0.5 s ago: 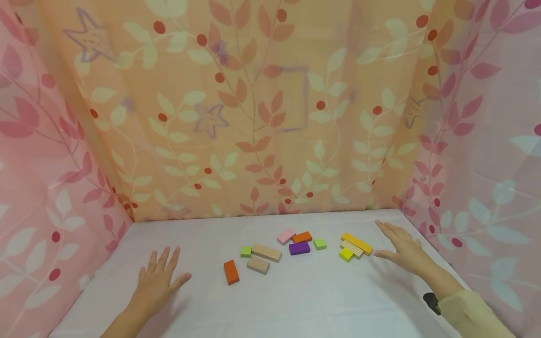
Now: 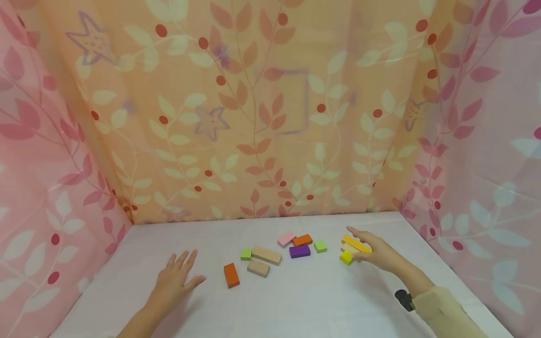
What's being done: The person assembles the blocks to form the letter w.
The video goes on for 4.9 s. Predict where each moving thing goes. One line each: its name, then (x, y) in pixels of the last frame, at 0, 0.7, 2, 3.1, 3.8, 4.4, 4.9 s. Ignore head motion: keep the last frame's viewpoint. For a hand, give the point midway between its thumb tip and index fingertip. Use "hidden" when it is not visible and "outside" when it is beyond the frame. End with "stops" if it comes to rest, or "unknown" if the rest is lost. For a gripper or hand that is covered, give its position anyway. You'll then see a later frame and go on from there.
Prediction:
long natural wooden block: (267, 255) (267, 255) (266, 254) (271, 256) (262, 270) (251, 291) (251, 291)
left hand: (198, 266) (218, 269) (225, 273) (230, 275) unknown
right hand: (349, 244) (305, 243) (272, 257) (276, 259) (266, 257) (246, 274) (251, 290)

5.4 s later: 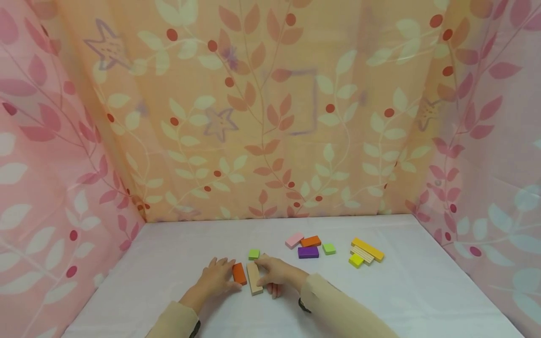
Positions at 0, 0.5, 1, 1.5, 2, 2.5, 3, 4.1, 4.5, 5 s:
orange rectangular block: (239, 274) (239, 276) (247, 296) (252, 309) (260, 301) stops
left hand: (236, 277) (237, 282) (247, 302) (249, 315) (257, 312) (256, 311) (257, 311) (255, 281) stops
right hand: (253, 276) (252, 272) (252, 273) (252, 273) (253, 272) (253, 272) (253, 272) (255, 255) stops

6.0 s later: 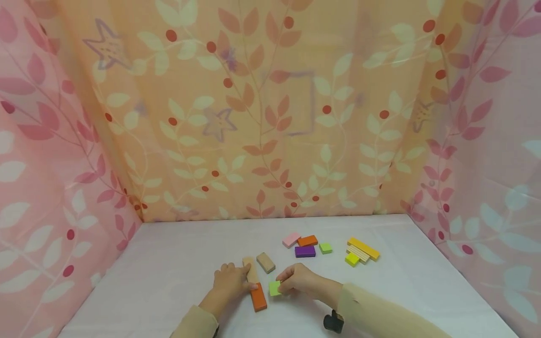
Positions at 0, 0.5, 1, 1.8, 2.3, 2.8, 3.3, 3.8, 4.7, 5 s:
small green square block: (275, 288) (275, 301) stops
short natural wooden block: (265, 262) (265, 262) (265, 262) (265, 262) (265, 262) (265, 262) (266, 262) (270, 264) (284, 281) (284, 281)
right hand: (275, 289) (276, 300) (274, 305) (273, 295) (269, 262) (265, 263) (265, 264) (269, 265) (282, 282) (284, 283)

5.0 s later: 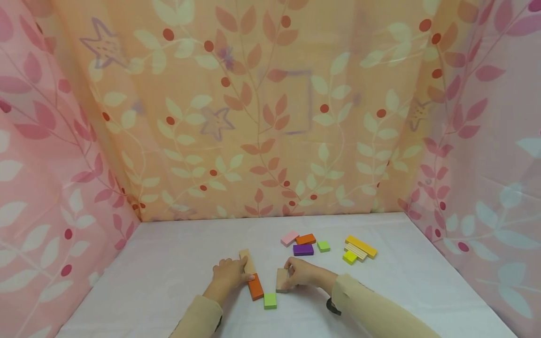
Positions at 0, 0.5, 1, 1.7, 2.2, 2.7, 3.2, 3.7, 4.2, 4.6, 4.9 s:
purple rectangular block: (303, 250) (303, 250) (303, 250) (303, 250) (303, 250) (304, 250) (303, 251) (296, 256) (292, 262) (291, 261) (288, 259)
left hand: (248, 270) (248, 271) (248, 271) (269, 278) (259, 279) (250, 282) stops
right hand: (282, 281) (282, 284) (283, 285) (308, 255) (312, 250) (310, 252) (308, 254) (300, 252) (297, 257) (295, 258) (290, 256)

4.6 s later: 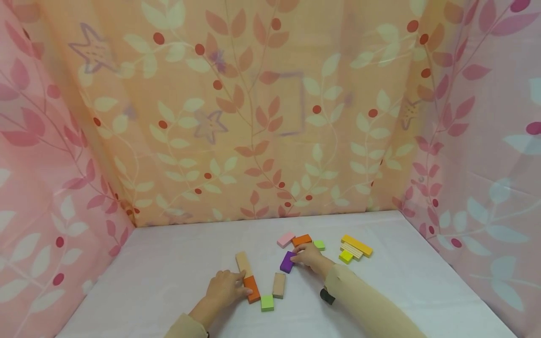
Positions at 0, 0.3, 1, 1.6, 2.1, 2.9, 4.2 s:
small green square block: (320, 245) (320, 245) (320, 245) (320, 245) (319, 245) (319, 246) (292, 249)
left hand: (247, 285) (247, 285) (246, 285) (262, 276) (282, 277) stops
right hand: (291, 259) (286, 257) (283, 261) (285, 257) (304, 251) (320, 250) (294, 253)

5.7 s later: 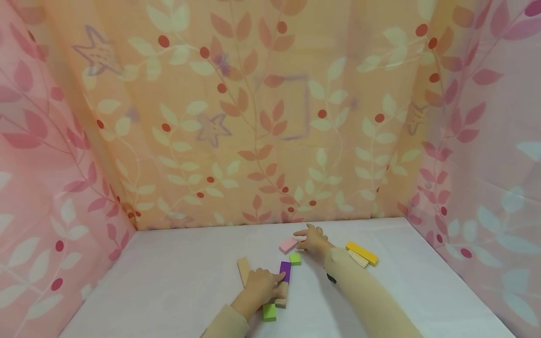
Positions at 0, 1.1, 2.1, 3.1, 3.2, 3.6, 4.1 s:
pink rectangular block: (288, 244) (297, 237) (311, 271) (313, 276) (313, 277) (311, 274) (309, 272)
right hand: (294, 243) (301, 243) (317, 277) (312, 278) stops

